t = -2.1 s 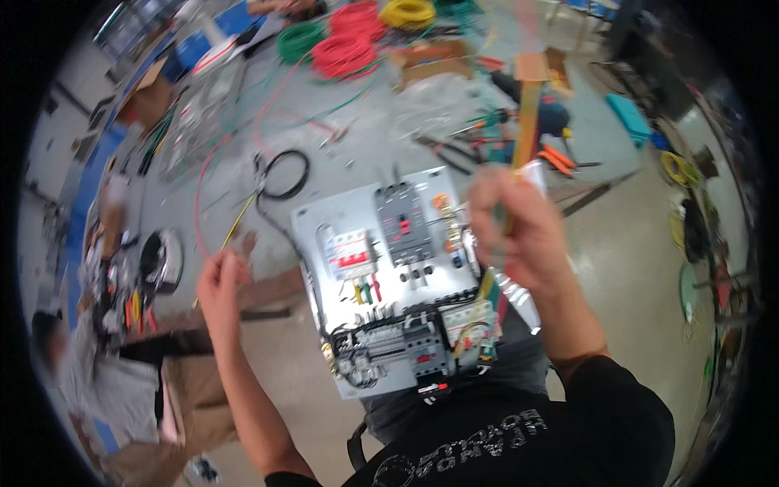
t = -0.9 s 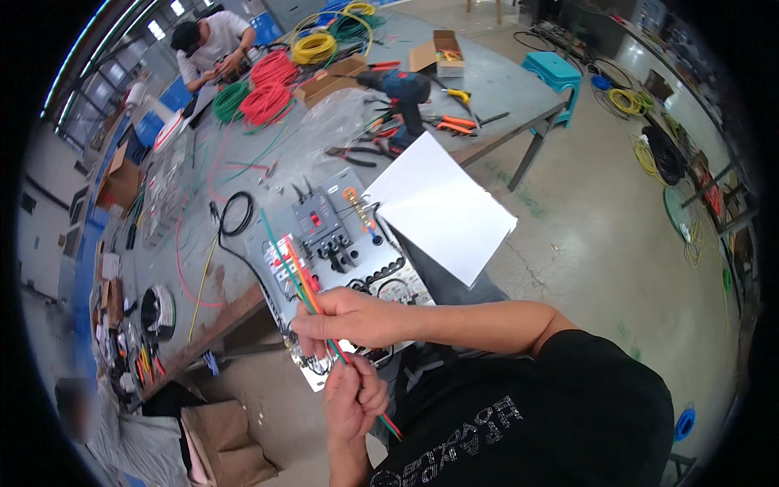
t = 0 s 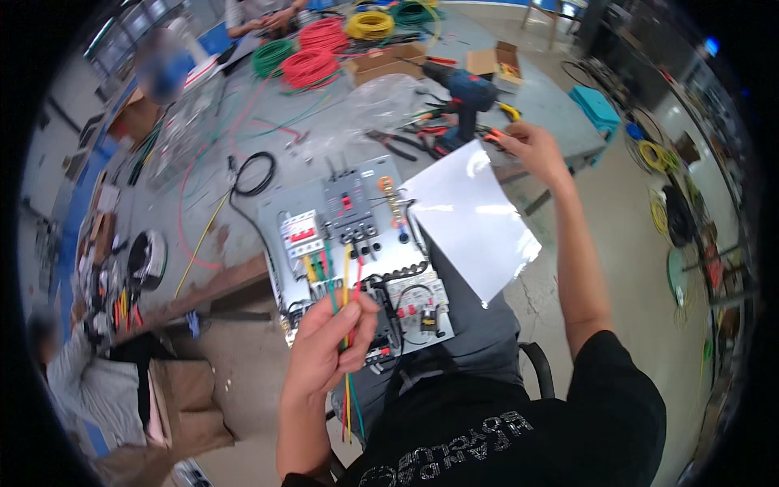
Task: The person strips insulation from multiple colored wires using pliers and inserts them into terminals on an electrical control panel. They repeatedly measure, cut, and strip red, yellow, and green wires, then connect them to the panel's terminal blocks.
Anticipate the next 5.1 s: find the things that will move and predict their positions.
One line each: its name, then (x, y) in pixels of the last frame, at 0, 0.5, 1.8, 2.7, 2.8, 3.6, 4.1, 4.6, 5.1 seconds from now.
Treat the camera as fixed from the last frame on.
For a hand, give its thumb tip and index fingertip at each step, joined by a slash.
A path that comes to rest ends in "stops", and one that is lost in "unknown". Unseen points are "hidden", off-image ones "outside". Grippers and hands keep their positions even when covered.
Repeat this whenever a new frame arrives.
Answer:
bunch of red, yellow and green wires: (346, 335) (304, 322) (314, 354) (308, 367) (307, 368) (305, 370) (303, 370) (304, 369) (313, 368)
orange-handled wire stripper: (494, 136) (492, 132) (358, 269) (334, 304) (335, 304) (331, 307) (331, 308) (335, 310) (358, 312)
left hand: (346, 305)/(367, 307) (294, 283)/(316, 269) (314, 306)/(330, 300) (305, 333)/(310, 321) (305, 333)/(310, 323) (297, 337)/(310, 327) (295, 333)/(308, 328) (299, 330)/(311, 328) (314, 329)/(329, 331)
right hand: (498, 141)/(500, 133) (485, 140)/(493, 128) (369, 272)/(321, 245) (361, 303)/(316, 285) (360, 303)/(314, 285) (353, 307)/(305, 287) (357, 307)/(305, 288) (360, 309)/(308, 289) (362, 313)/(335, 290)

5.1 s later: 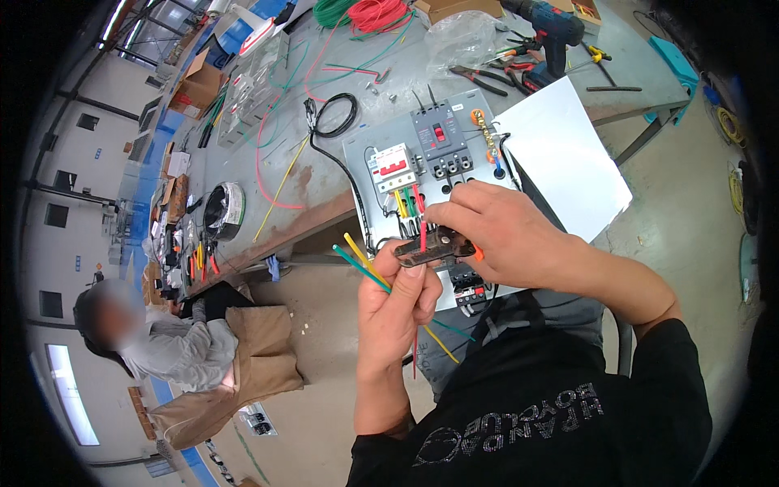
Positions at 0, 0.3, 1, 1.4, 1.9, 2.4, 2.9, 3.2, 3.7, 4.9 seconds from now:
bunch of red, yellow and green wires: (408, 302) (411, 300) (412, 307) (421, 305) (423, 293) (412, 289) (408, 286) (411, 291) (407, 293) (406, 301)
orange-handled wire stripper: (460, 243) (464, 238) (525, 166) (425, 162) (478, 160) (477, 166) (447, 207) (448, 212) (449, 220) (453, 226)
left hand: (414, 258)/(430, 261) (420, 255)/(435, 257) (416, 249)/(433, 255) (439, 247)/(459, 257) (408, 239)/(447, 247) (412, 232)/(431, 220) (402, 234)/(416, 214) (405, 240)/(418, 221) (406, 246)/(413, 229) (406, 253)/(415, 234)
right hand: (465, 245)/(438, 217) (464, 237)/(449, 219) (491, 185)/(478, 172) (409, 212)/(412, 196) (447, 195)/(447, 182) (447, 183)/(444, 171) (448, 215)/(417, 164) (456, 208)/(418, 169) (458, 215)/(419, 179) (461, 221)/(417, 185)

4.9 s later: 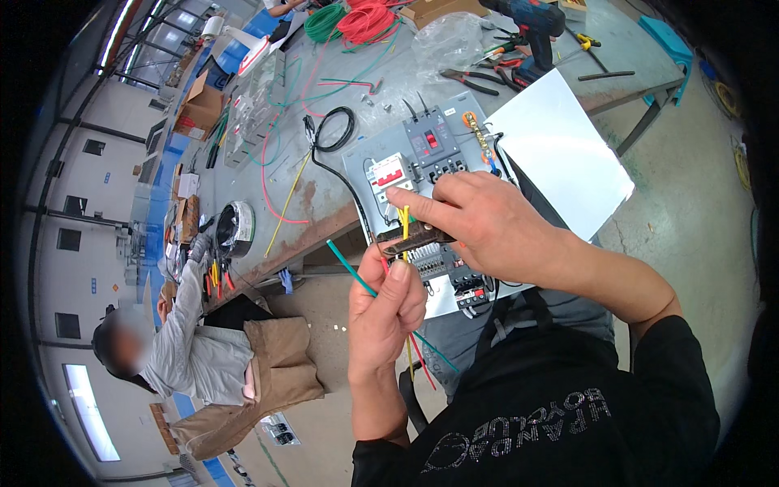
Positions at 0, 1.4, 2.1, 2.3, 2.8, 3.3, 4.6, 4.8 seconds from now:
bunch of red, yellow and green wires: (402, 307) (417, 320) (418, 323) (423, 320) (427, 324) (427, 322) (415, 319) (410, 314)
orange-handled wire stripper: (443, 233) (479, 168) (463, 194) (428, 220) (462, 199) (466, 203) (468, 210) (472, 213)
left hand: (399, 262)/(407, 243) (412, 264)/(433, 269) (435, 264)/(454, 273) (439, 267)/(455, 274) (412, 261)/(431, 263) (417, 259)/(429, 255) (410, 265)/(411, 255) (409, 271)/(406, 256)
right hand: (452, 226)/(404, 195) (445, 187)/(441, 189) (424, 233)/(419, 209) (411, 256)/(414, 242) (429, 224)/(424, 215) (435, 225)/(429, 214) (440, 216)/(436, 193) (442, 222)/(432, 192)

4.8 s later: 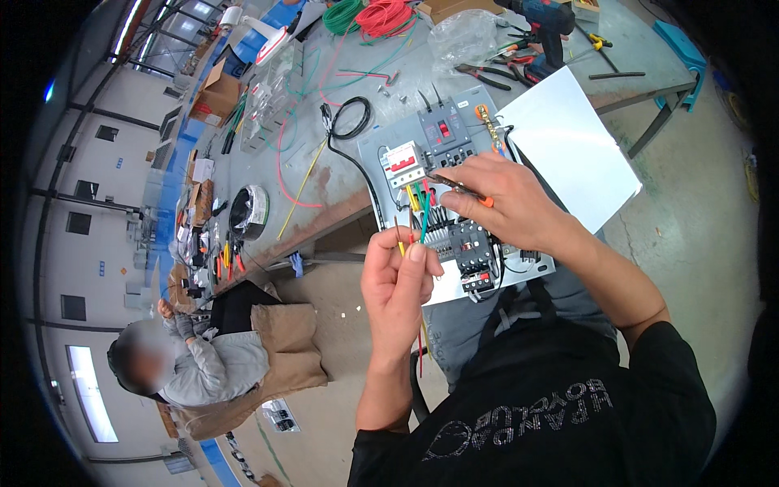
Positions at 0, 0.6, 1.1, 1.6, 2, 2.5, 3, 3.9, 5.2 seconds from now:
bunch of red, yellow and green wires: (416, 290) (396, 293) (392, 299) (384, 314) (406, 328) (410, 321) (406, 318) (406, 319) (415, 313)
orange-handled wire stripper: (480, 197) (449, 222) (439, 239) (427, 259) (433, 256) (433, 255) (428, 254) (436, 251) (574, 117)
left hand: (417, 248)/(415, 234) (402, 275)/(395, 245) (397, 296)/(392, 273) (385, 313)/(377, 296) (386, 293)/(392, 276) (392, 282)/(395, 258) (386, 281)/(391, 259) (390, 278)/(396, 255) (394, 247)/(408, 233)
right hand: (451, 203)/(443, 176) (440, 226)/(405, 190) (441, 235)/(398, 206) (434, 254)/(384, 233) (436, 253)/(396, 231) (441, 254)/(399, 226) (428, 260)/(402, 231) (437, 259)/(421, 237) (547, 109)/(530, 104)

